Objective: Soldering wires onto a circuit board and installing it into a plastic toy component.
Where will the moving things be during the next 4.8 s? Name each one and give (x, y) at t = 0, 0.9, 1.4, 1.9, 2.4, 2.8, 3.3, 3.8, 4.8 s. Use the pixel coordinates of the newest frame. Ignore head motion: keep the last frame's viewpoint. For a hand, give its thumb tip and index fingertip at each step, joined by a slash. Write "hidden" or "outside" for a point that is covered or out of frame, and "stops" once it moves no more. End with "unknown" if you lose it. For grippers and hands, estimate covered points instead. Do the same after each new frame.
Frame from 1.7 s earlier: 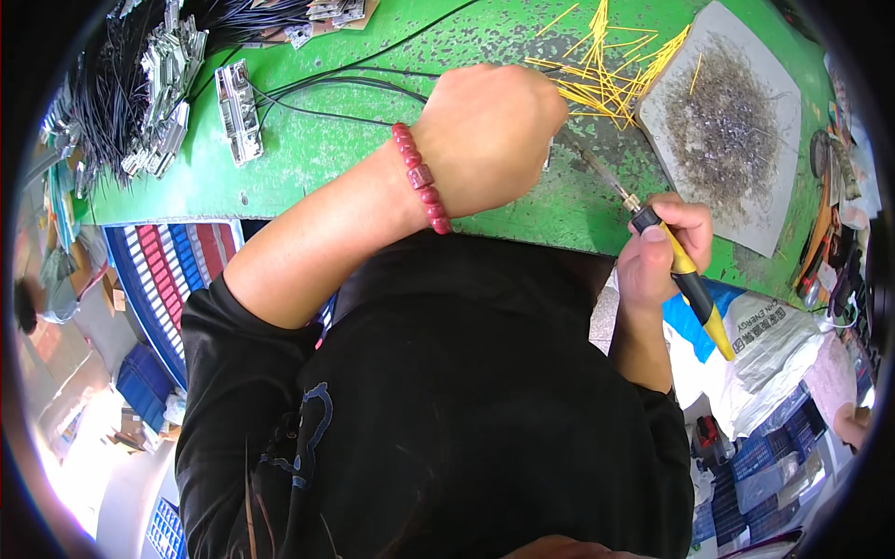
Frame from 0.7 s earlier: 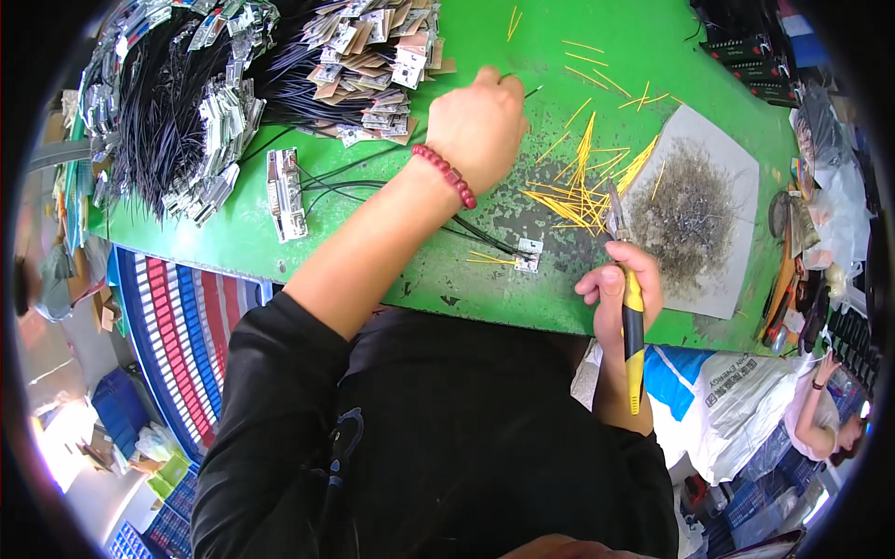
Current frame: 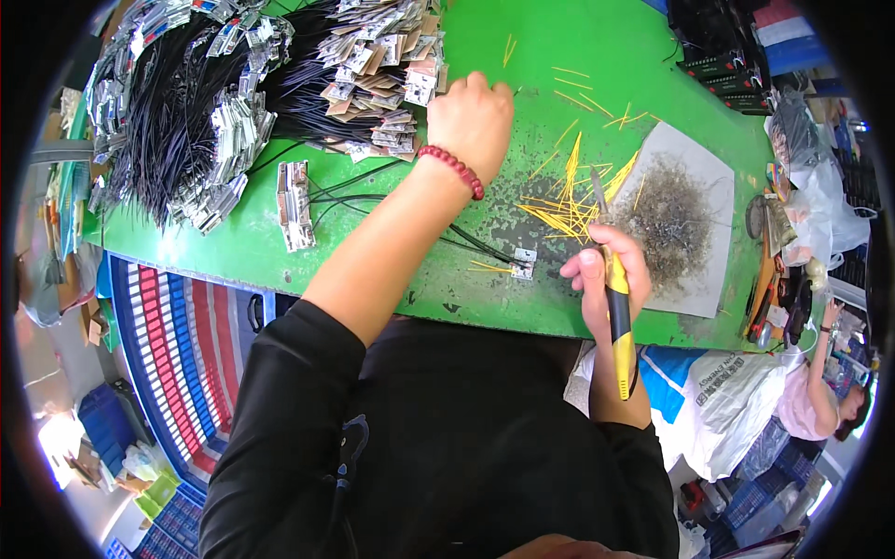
yellow and black soldering iron: (615, 282) (604, 251) (604, 277) (600, 276) (551, 278) (564, 287) (707, 326) (703, 321) (603, 336)
black wire harness with silver end piece: (352, 197) (366, 218) (369, 217) (369, 217) (374, 218) (386, 214) stops
left hand: (490, 107)/(486, 104) (517, 241)/(525, 228) (521, 241)/(517, 237) (523, 254)/(518, 255) (512, 277)/(509, 272) (514, 267)/(516, 262) (504, 268)/(505, 267) stops
right hand: (585, 252)/(590, 227) (551, 224)/(579, 190) (559, 249)/(586, 225) (557, 250)/(574, 219) (528, 276)/(519, 246) (535, 279)/(543, 240) (700, 298)/(705, 291) (697, 298)/(703, 291) (577, 327)/(591, 310)

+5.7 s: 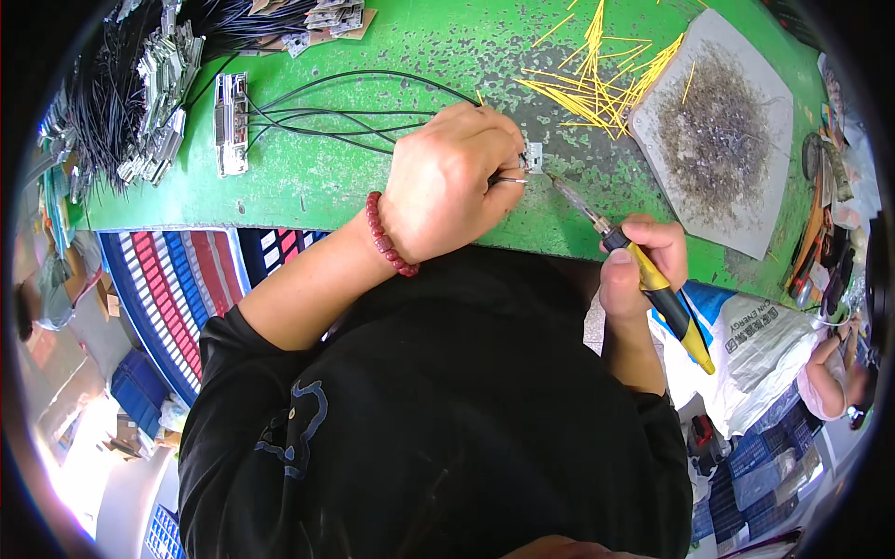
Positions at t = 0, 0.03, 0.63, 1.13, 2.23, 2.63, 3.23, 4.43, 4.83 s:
yellow and black soldering iron: (640, 266) (641, 266) (641, 263) (642, 262) (647, 257) (659, 238) (626, 193) (599, 185) (582, 191)
black wire harness with silver end piece: (331, 115) (332, 115) (333, 111) (335, 101) (334, 95) (333, 95) (332, 95) stops
left hand: (505, 168)/(505, 166) (505, 168)/(505, 165) (512, 157)/(503, 150) (519, 154)/(500, 146) (519, 152)/(500, 141) (522, 152)/(505, 143) (512, 154)/(498, 142) (517, 159)/(505, 147) (505, 153)/(498, 147)
right hand: (610, 253)/(629, 231) (611, 254)/(628, 231) (612, 249)/(630, 228) (614, 249)/(628, 225) (617, 240)/(635, 223) (614, 190)/(634, 151) (567, 152)/(594, 113) (549, 156)/(568, 110) (540, 161)/(551, 123)

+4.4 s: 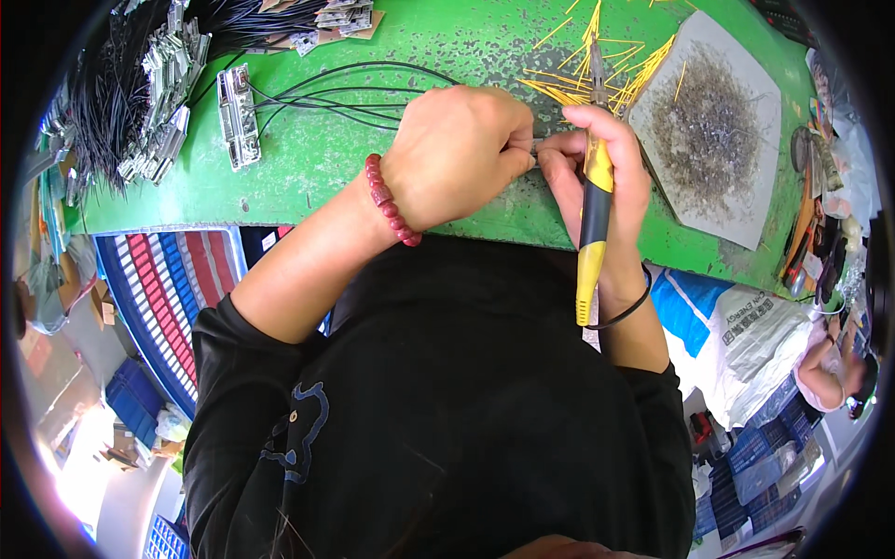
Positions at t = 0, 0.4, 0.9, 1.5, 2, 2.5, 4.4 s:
yellow and black soldering iron: (597, 179) (581, 184) (751, 258) (742, 249) (662, 259) (645, 251) (644, 249)
right hand: (548, 152)/(567, 108) (541, 157)/(552, 120) (757, 234)/(754, 192) (735, 213)/(743, 210) (643, 240)/(656, 224) (617, 233)/(631, 217) (621, 233)/(635, 217)

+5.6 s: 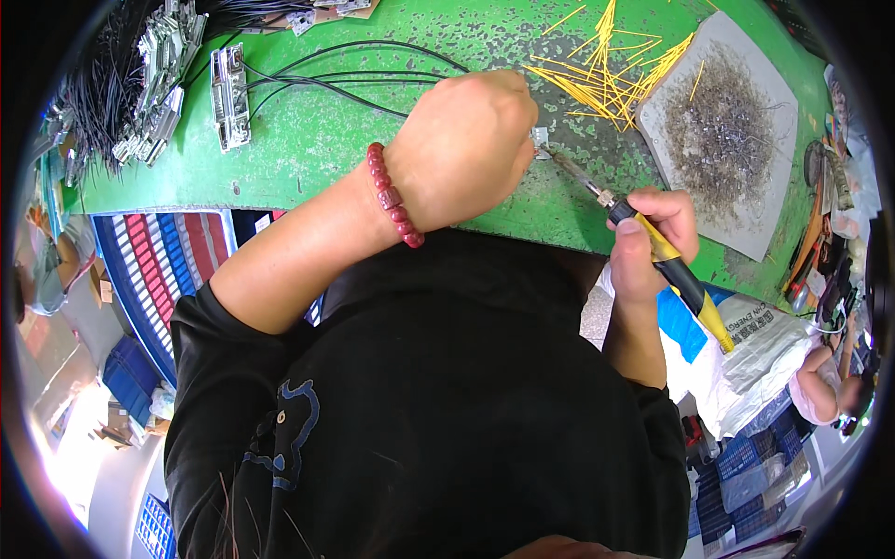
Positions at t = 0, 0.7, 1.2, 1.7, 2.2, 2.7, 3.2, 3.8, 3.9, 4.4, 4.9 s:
yellow and black soldering iron: (650, 238) (660, 240) (679, 243) hidden hidden (856, 259) (673, 38) (677, 30) (674, 31) (692, 47) (638, 193)
black wire harness with silver end piece: (329, 78) (328, 78) (342, 79) (290, 86) stops
black plastic toy shell: hidden hidden hidden hidden hidden outside outside outside outside (530, 1) (498, 7)
left hand: (519, 137)/(505, 135) (517, 137)/(503, 135) (528, 157)/(518, 153) (479, 134)/(476, 113) outside outside outside (519, 121)/(542, 30) (521, 97)/outside (535, 136)/(562, 121) (549, 153)/(547, 143)
right hand: (621, 221)/(632, 203) (639, 221)/(650, 204) (654, 195)/(651, 170) unknown

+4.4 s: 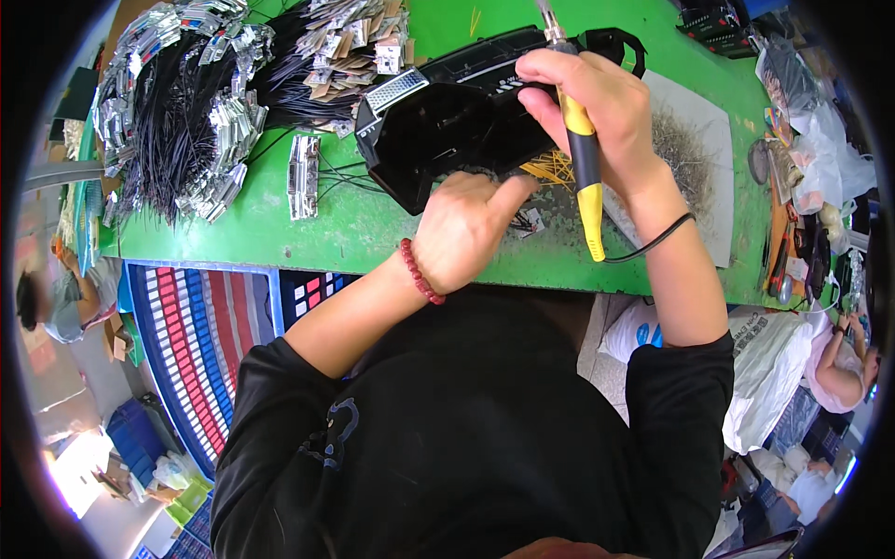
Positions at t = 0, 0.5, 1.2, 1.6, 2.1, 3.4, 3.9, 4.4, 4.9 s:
yellow and black soldering iron: (576, 115) (582, 228) (585, 233) (587, 248) (593, 252) (591, 233) (582, 236) (561, 238) (658, 269)
black plastic toy shell: (482, 115) (463, 127) stops
left hand: (504, 205)/(520, 190) (517, 216)/(513, 209) (515, 212)/(511, 210) (511, 206)/(509, 203) (512, 207)/(511, 203) (515, 216)/(516, 209) stops
right hand: (529, 88)/(520, 65) (535, 211)/(553, 179) (539, 214)/(556, 186) (547, 225)/(559, 207) (549, 227)/(562, 210) (537, 219)/(561, 184) (548, 224)/(553, 195) (531, 232)/(541, 189) (641, 250)/(649, 208)

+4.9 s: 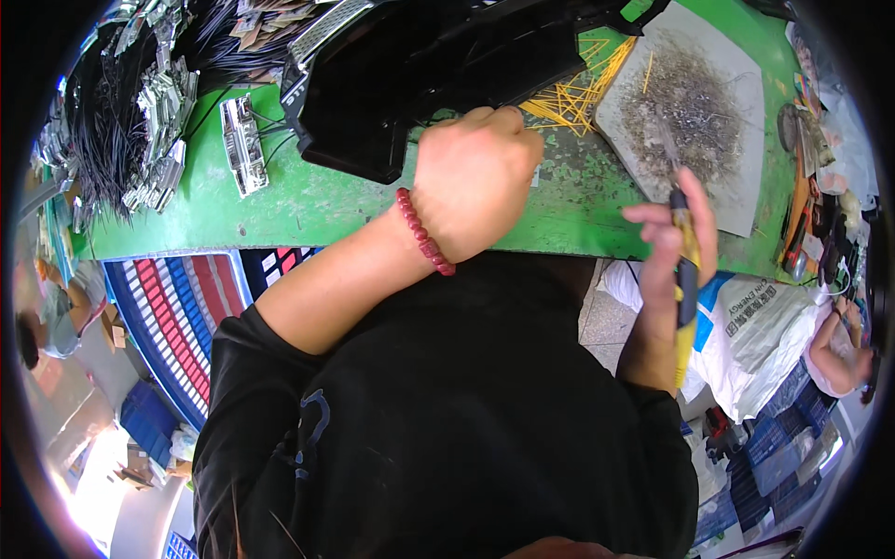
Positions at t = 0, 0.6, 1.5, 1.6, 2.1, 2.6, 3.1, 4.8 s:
yellow and black soldering iron: (685, 249) (735, 217) (656, 254) (636, 251) (628, 247) (635, 246) (632, 243) (628, 245)
right hand: (670, 226)/(678, 168) (721, 176)/(727, 168) (639, 227)/(646, 210) (612, 232)/(619, 215) (597, 227)/(608, 211) (610, 229)/(619, 211) (605, 225)/(619, 211) (595, 227)/(612, 213)

